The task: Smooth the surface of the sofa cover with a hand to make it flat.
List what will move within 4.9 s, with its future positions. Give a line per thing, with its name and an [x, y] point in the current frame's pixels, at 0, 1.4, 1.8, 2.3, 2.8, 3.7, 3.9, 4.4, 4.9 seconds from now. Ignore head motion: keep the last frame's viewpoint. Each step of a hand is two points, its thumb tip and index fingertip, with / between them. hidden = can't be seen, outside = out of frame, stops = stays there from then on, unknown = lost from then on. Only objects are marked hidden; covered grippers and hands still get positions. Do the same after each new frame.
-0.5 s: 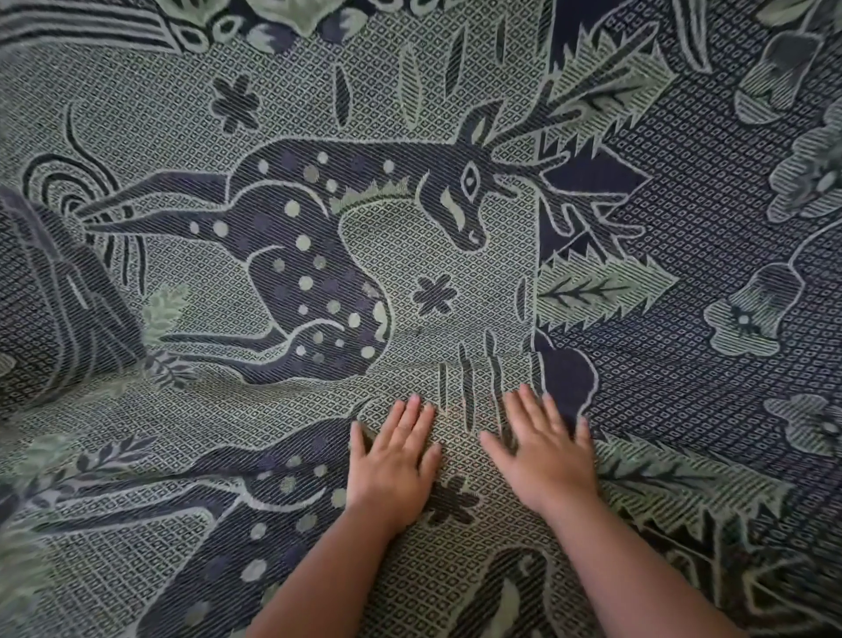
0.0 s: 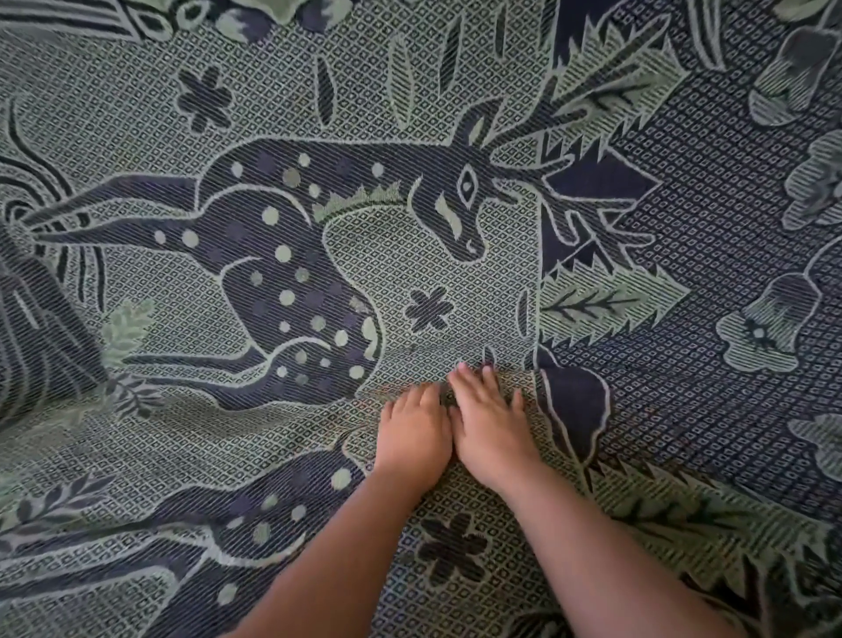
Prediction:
green and navy deer-patterned sofa cover: [353, 410] [345, 438] [333, 521] [249, 469] [310, 423] [328, 405] [343, 417] [336, 421] [299, 441]
left hand: [444, 398]/[438, 375] [280, 517]/[298, 511] outside outside/[18, 564] [208, 526]/[227, 437] [194, 415]/[208, 395] [203, 464]/[225, 420] [123, 486]/[131, 437] [9, 536]/[46, 498]
right hand: [448, 398]/[449, 360] [410, 486]/[423, 465] outside/[313, 598] [122, 568]/[183, 527] [209, 472]/[241, 438] [324, 397]/[376, 372] [200, 443]/[209, 406] [276, 458]/[322, 409] [130, 484]/[172, 462]

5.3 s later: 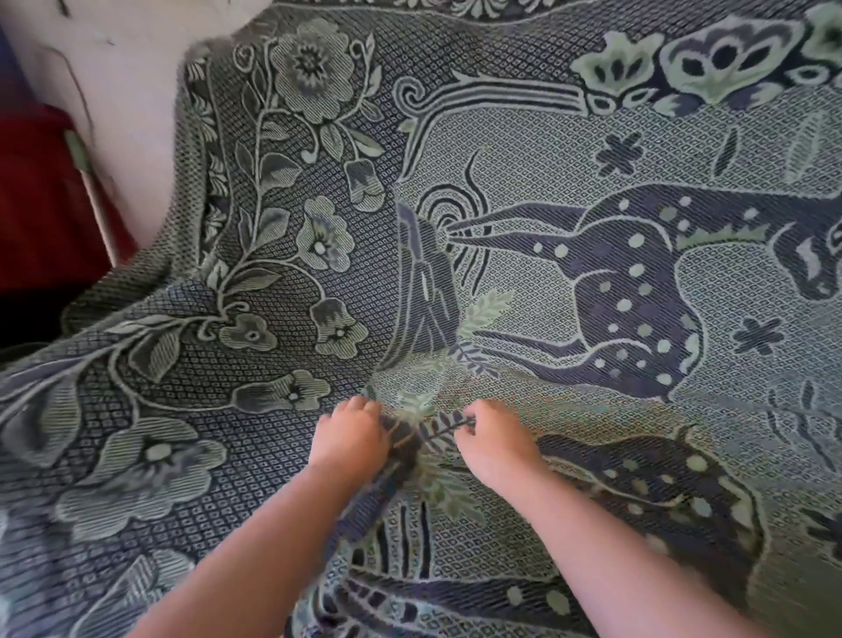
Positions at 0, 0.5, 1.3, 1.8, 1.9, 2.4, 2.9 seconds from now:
green and navy deer-patterned sofa cover: [674, 412] [598, 399] [588, 392] [590, 403] [600, 404] [645, 424] [679, 441]
left hand: [380, 417]/[375, 403] [342, 383]/[346, 363] [343, 366]/[346, 341] [351, 419]/[354, 392] [340, 417]/[341, 390] [459, 514]/[462, 478] [442, 550]/[439, 501]
right hand: [460, 417]/[464, 415] [352, 375]/[367, 363] [437, 378]/[475, 365] [404, 423]/[432, 399] [447, 442]/[482, 418] [481, 507]/[497, 472] [652, 614]/[688, 570]

